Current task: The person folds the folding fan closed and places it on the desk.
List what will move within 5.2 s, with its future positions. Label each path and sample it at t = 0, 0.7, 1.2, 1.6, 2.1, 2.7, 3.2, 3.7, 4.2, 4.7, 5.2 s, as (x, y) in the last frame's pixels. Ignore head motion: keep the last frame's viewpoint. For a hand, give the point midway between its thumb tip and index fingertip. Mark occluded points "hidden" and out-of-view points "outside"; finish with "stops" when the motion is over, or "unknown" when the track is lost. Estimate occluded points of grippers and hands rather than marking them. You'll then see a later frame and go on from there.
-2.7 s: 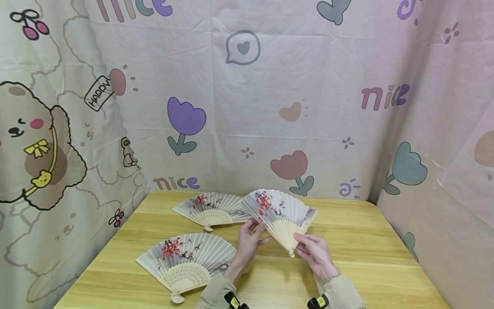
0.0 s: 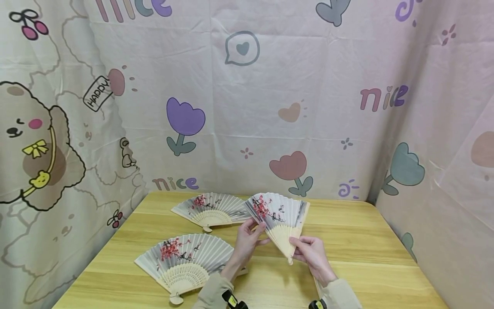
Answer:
folding fan with red blossoms: (281, 222) (280, 222) (279, 223) (279, 224) (279, 225) (279, 226) (278, 227) (278, 228) (278, 230) stops
right hand: (285, 243) (284, 244) (284, 244) (282, 245) (281, 247) (281, 248) (279, 249) (279, 250) (279, 251) stops

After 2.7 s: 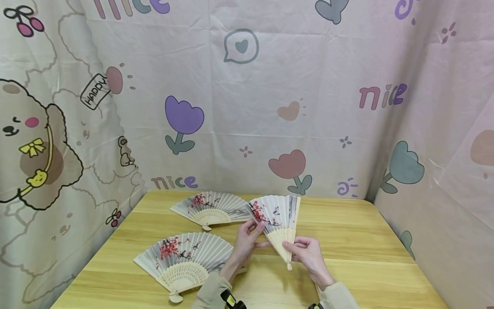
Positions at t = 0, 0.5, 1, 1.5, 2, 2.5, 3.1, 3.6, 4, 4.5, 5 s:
folding fan with red blossoms: (279, 225) (278, 226) (278, 227) (277, 228) (276, 229) (276, 231) (275, 232) (274, 234) (273, 235) stops
right hand: (280, 246) (279, 247) (278, 248) (278, 250) (277, 251) (276, 252) (274, 254) (273, 255) (272, 254) (271, 256) (271, 260)

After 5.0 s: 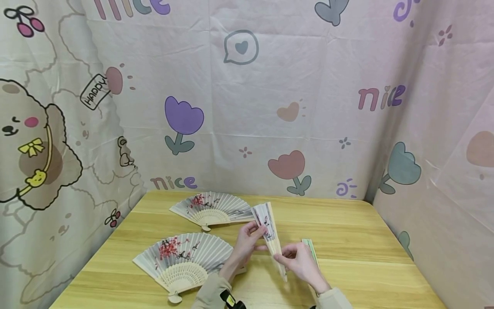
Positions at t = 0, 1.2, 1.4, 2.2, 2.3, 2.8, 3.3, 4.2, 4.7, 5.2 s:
folding fan with red blossoms: (271, 239) (271, 242) (271, 242) (272, 245) (272, 245) (273, 249) (283, 256) (291, 266) (292, 270) (292, 272)
left hand: (262, 228) (261, 228) (261, 228) (262, 229) (262, 229) (266, 232) (274, 237) (281, 247) (283, 251) (279, 251)
right hand: (270, 261) (269, 266) (270, 266) (269, 267) (269, 267) (272, 270) (283, 275) (292, 287) stops

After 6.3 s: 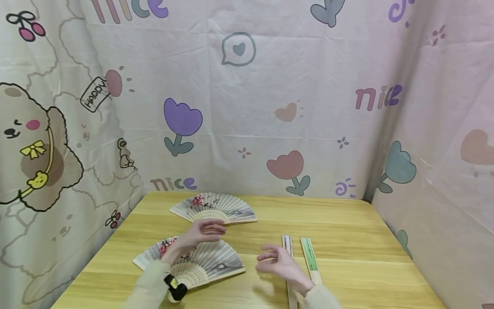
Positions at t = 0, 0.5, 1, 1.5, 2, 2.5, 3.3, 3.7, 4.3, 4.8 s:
folding fan with red blossoms: (188, 264) (188, 264) (188, 264) (188, 264) (186, 262) (186, 261) (188, 238) (204, 219) (232, 211) (244, 212)
left hand: (215, 233) (159, 242) (140, 256) (140, 260) (138, 262) (138, 261) (130, 239) (142, 231) (175, 228) (192, 225)
right hand: (255, 261) (235, 264) (232, 268) (233, 268) (231, 271) (231, 270) (236, 255) (244, 239) (242, 242) (247, 241)

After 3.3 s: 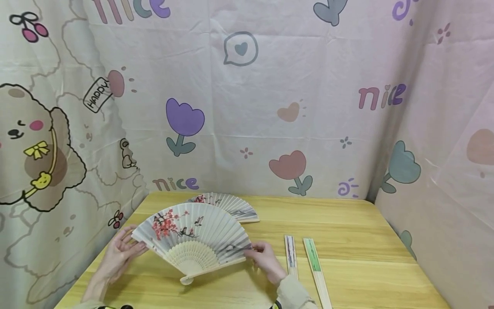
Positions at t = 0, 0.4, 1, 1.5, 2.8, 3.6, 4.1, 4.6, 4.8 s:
folding fan with red blossoms: (191, 239) (206, 220) (235, 211) (246, 212) (253, 216) (249, 220) stops
left hand: (133, 240) (145, 232) (177, 228) (195, 225) (219, 226) (217, 227) (219, 226) stops
right hand: (238, 255) (246, 240) (244, 242) (249, 241) (253, 245) (259, 245) stops

